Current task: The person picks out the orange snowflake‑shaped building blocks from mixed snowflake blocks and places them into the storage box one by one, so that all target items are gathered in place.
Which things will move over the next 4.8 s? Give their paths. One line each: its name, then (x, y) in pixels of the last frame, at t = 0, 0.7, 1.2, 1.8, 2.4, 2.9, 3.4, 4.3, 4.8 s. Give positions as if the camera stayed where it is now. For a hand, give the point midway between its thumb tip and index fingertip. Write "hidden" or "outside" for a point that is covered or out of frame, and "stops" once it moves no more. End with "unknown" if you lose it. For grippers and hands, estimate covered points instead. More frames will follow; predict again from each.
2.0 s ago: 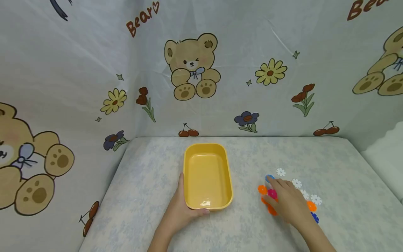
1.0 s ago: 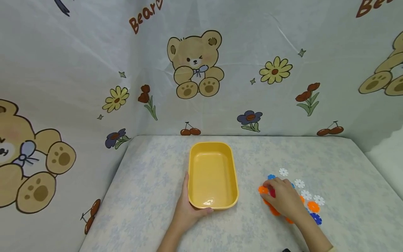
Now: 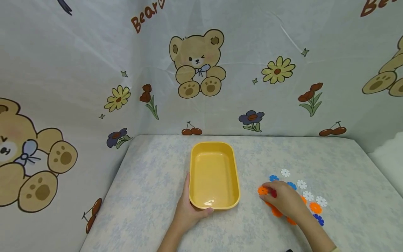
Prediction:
orange snowflake block: (263, 191) (239, 159) (213, 157) (204, 160) stops
right hand: (263, 193) (241, 162) (215, 159) (205, 161) (207, 164) (207, 162) (214, 153) (269, 200) (269, 204)

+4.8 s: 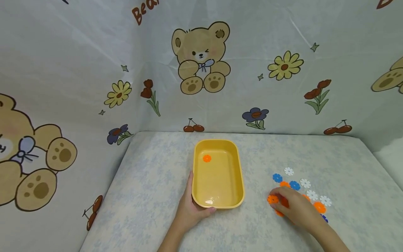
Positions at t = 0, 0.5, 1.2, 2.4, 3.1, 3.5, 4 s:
orange snowflake block: (272, 200) (272, 200) (238, 167) (206, 168) stops
right hand: (273, 203) (273, 204) (240, 172) (207, 173) (208, 172) (209, 169) (208, 166)

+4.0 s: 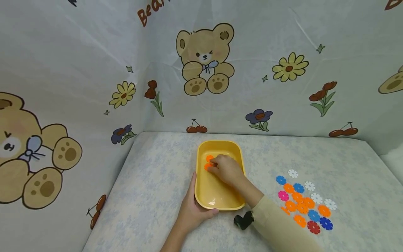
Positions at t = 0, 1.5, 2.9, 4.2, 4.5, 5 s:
orange snowflake block: (288, 188) (288, 188) (286, 190) (288, 189) (288, 185) (276, 178)
right hand: (211, 167) (295, 190) (289, 193) (290, 192) (290, 188) (278, 181)

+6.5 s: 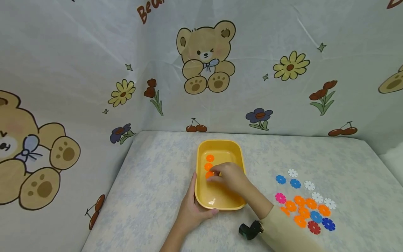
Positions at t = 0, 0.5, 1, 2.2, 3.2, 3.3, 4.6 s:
right hand: (211, 179) (211, 183) (213, 183) (221, 172) (303, 204) (302, 204) (297, 201)

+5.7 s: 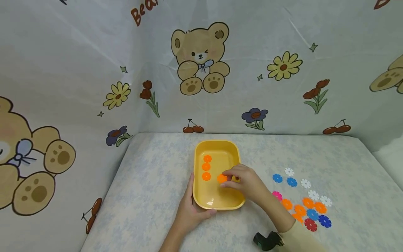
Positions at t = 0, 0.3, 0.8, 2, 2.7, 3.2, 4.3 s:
orange snowflake block: (222, 178) (210, 181) (206, 188) (207, 184) stops
right hand: (225, 183) (213, 186) (210, 193) (213, 179) (283, 192) (284, 214) (280, 217)

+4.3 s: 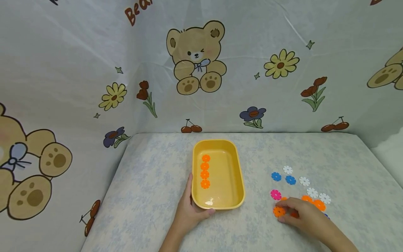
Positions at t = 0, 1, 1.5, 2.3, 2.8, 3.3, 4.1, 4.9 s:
orange snowflake block: (279, 211) (266, 189) (241, 180) (208, 190) (208, 194) stops
right hand: (279, 216) (269, 193) (243, 182) (210, 194) (210, 197) (209, 198) (250, 188) (302, 209)

